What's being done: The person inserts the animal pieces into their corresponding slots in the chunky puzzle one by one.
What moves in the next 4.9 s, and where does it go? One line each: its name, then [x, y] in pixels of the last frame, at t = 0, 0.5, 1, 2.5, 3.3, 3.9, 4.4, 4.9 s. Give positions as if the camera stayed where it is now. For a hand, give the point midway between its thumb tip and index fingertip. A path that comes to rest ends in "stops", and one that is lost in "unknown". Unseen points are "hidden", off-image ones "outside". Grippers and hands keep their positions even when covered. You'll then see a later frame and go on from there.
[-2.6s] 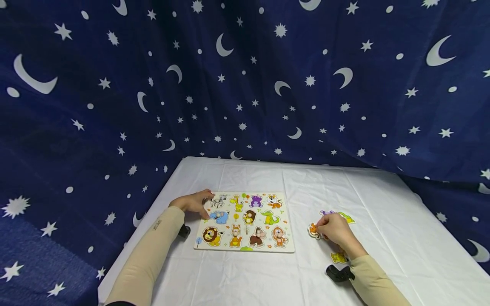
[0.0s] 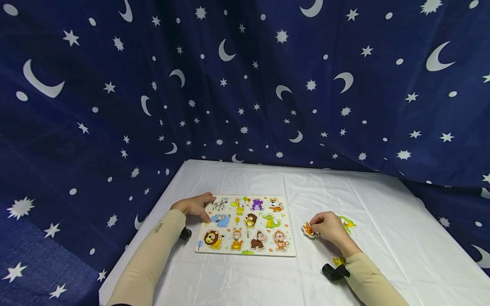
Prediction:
orange tiger puzzle piece: [309, 230] [304, 228] [304, 225] [298, 221] [291, 217] [286, 214] [281, 212] [278, 209]
right hand: [319, 231] [314, 229] [313, 227] [305, 221] [297, 216] [293, 212] [288, 210] [286, 208]

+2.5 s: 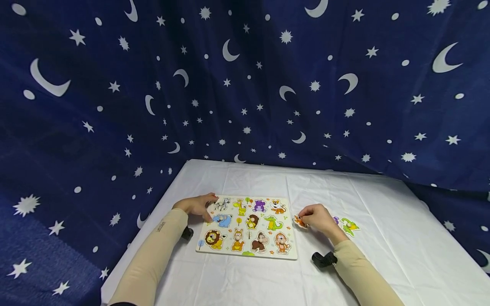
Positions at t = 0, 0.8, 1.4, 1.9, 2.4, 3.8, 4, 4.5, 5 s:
orange tiger puzzle piece: [300, 222] [293, 218] [288, 215] [283, 213] [281, 210] stops
right hand: [307, 222] [300, 217] [295, 214] [290, 211] [288, 209] [283, 208] stops

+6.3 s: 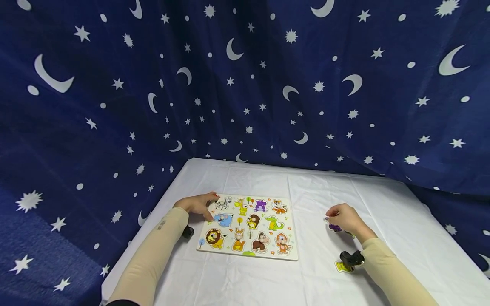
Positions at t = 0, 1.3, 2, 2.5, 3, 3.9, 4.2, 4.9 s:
purple hippo puzzle piece: [335, 227] [333, 224] [330, 223] [329, 223] [328, 223] [319, 222] [315, 221] [308, 219]
right hand: [336, 221] [340, 227] [338, 226] [337, 226] [337, 226] [328, 222] [324, 220] [316, 218]

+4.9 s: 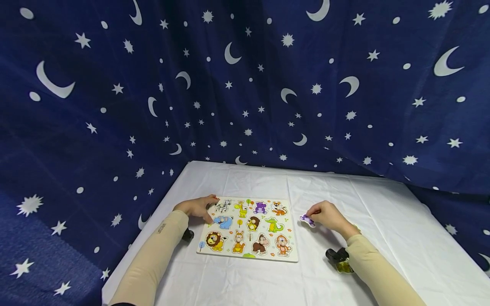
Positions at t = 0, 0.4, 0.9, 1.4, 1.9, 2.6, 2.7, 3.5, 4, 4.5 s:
purple hippo puzzle piece: [307, 220] [302, 219] [296, 217] [290, 214] [283, 213] [271, 210] [269, 210] [260, 210] stops
right hand: [316, 219] [311, 218] [304, 216] [297, 213] [290, 211] [277, 209] [276, 209] [265, 210] [264, 210] [286, 206]

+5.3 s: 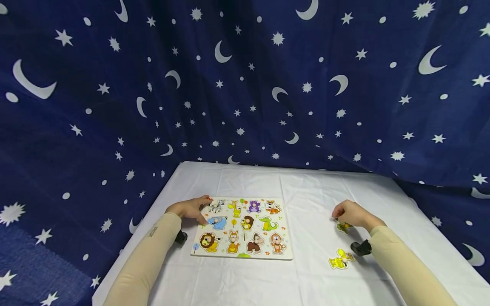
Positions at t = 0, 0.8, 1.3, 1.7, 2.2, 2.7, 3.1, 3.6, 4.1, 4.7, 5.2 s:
green crocodile puzzle piece: [345, 226] [342, 225] [337, 226] [325, 224] [304, 217] [286, 212] [276, 212] [263, 210] [250, 207] [239, 209] [247, 207]
right hand: [345, 224] [350, 230] [343, 227] [331, 225] [308, 218] [290, 214] [279, 211] [265, 210] [252, 210] [244, 212] [250, 209]

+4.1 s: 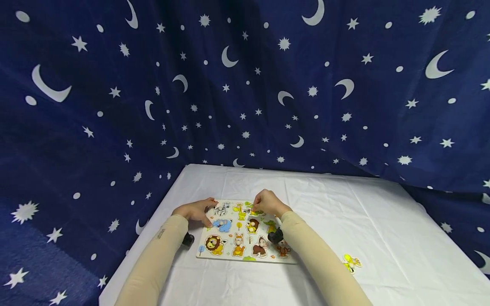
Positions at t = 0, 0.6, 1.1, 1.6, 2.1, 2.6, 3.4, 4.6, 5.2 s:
green crocodile puzzle piece: [256, 210] [244, 211] [252, 209] [270, 221] [273, 227] stops
yellow giraffe puzzle piece: [351, 263] [351, 263] [351, 263] [351, 263] [351, 263] [351, 263] [351, 263] [345, 262] [332, 252]
right hand: [257, 213] [249, 214] [255, 211] [274, 221] [277, 229] [278, 229] [323, 243] [357, 268] [341, 257]

